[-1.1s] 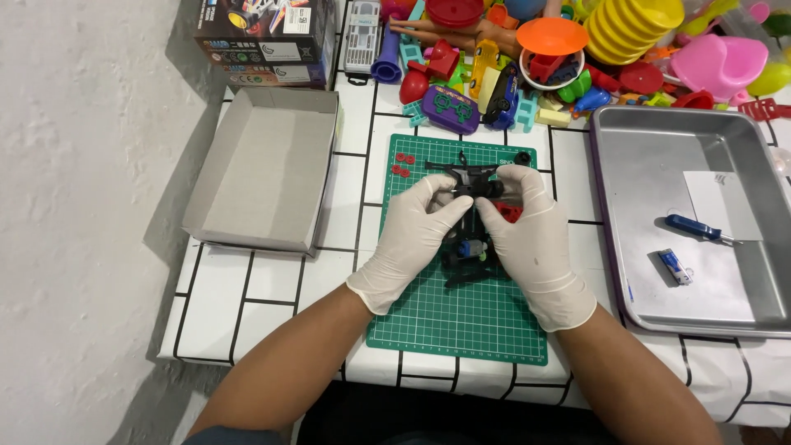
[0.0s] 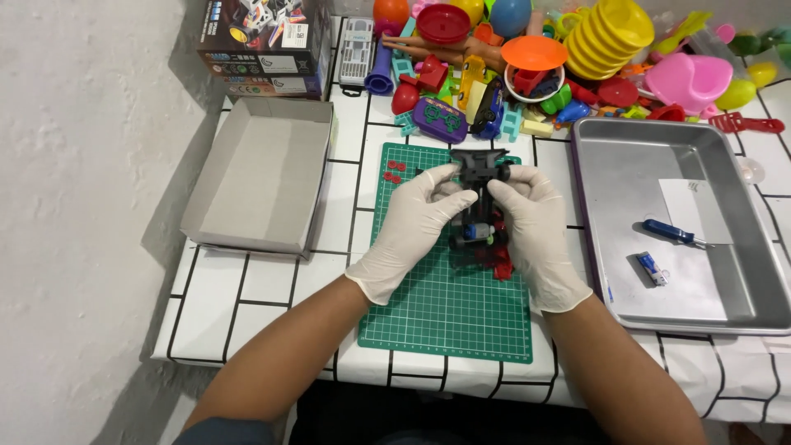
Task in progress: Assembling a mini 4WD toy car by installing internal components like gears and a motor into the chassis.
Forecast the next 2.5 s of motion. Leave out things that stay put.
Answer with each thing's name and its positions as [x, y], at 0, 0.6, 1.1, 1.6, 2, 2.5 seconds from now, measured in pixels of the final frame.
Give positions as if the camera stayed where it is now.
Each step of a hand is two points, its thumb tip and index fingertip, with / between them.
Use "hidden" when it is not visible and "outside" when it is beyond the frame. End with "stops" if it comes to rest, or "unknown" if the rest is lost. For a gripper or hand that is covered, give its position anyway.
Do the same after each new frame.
black toy car chassis: [478, 208] [550, 166] [555, 166] [493, 199] [478, 207] [473, 208]
small black wheel: [513, 161] [503, 157] [496, 155] [443, 177] stops
left hand: [476, 195]/[458, 172] [506, 181]/[511, 167] [495, 168]/[505, 147] [448, 190]/[449, 162] [451, 185]/[444, 156] [447, 189]/[444, 163]
right hand: [484, 183]/[499, 173] [572, 151]/[584, 149] [572, 149]/[586, 146] [502, 174]/[519, 165] [489, 180]/[504, 171] [490, 188]/[500, 177]

